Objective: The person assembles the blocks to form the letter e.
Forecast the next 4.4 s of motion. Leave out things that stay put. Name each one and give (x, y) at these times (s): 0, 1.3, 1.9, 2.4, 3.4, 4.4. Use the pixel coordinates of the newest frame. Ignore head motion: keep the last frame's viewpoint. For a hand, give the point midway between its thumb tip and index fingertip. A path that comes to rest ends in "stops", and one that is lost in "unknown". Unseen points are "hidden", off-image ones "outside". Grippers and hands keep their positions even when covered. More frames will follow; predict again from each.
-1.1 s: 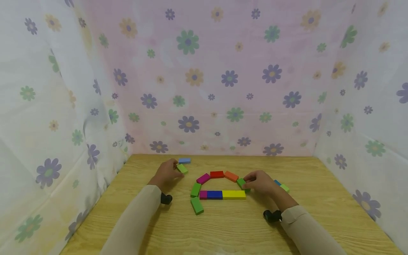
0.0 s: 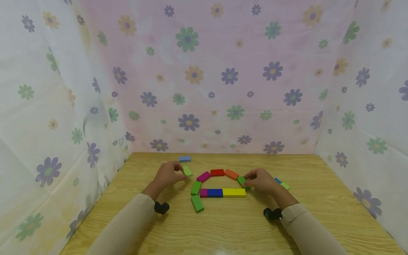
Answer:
long lime green block: (187, 171) (204, 209) (208, 219) (210, 219) (210, 217) (210, 216)
left hand: (189, 176) (207, 215) (210, 226) (211, 229) (208, 221) (208, 220)

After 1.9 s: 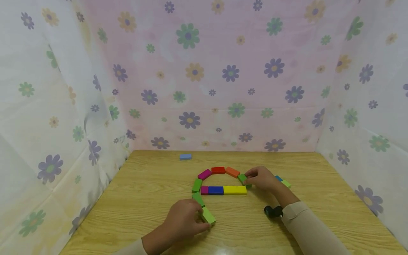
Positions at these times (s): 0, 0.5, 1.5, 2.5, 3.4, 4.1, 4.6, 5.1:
left hand: (210, 223) (211, 226) (209, 218) (209, 217) (197, 169) (191, 157) (188, 162) (190, 164)

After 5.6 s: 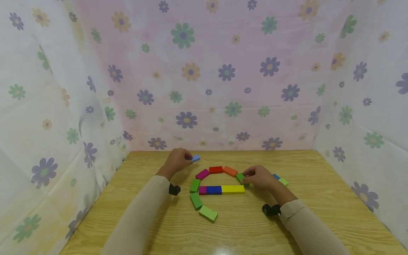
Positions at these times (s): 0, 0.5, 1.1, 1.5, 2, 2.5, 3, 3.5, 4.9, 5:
light blue block: (194, 158) (206, 168) (215, 186) (221, 200) (226, 214) (228, 219) stops
left hand: (196, 161) (208, 172) (217, 189) (223, 198) (228, 211) (230, 216) (229, 218) (229, 219) (230, 223) (230, 223)
right hand: (246, 179) (246, 179) (246, 179) (246, 179) (245, 179) (245, 178) (245, 178) (245, 178) (266, 172) (270, 172)

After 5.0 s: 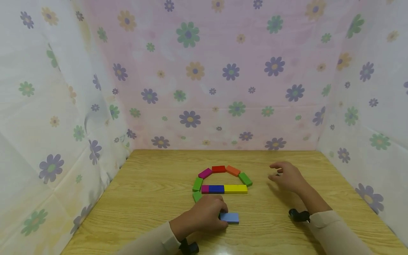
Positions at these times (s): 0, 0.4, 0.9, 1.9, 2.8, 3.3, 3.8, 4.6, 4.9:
small lime green block: (287, 182) (287, 182) (285, 182) (278, 180) (259, 195) (251, 206) (245, 213) (244, 216) (243, 216)
right hand: (273, 172) (285, 175) (288, 182) (281, 183) (261, 198) (254, 208) (250, 215) (247, 219) (247, 219)

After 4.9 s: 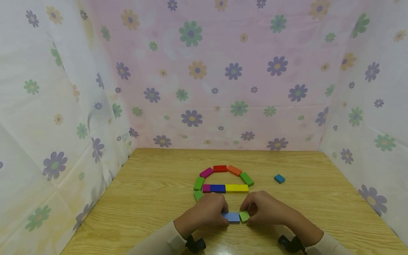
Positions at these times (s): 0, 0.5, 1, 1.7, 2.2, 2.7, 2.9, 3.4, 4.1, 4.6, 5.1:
small teal block: (280, 178) (280, 178) (280, 178) (279, 177) (279, 179) (274, 182) (271, 183) (260, 190) (254, 206) stops
right hand: (248, 219) (257, 192) (273, 176) (279, 176) (280, 180) (277, 182) (273, 183) (262, 191) (256, 209) (255, 212) (255, 212)

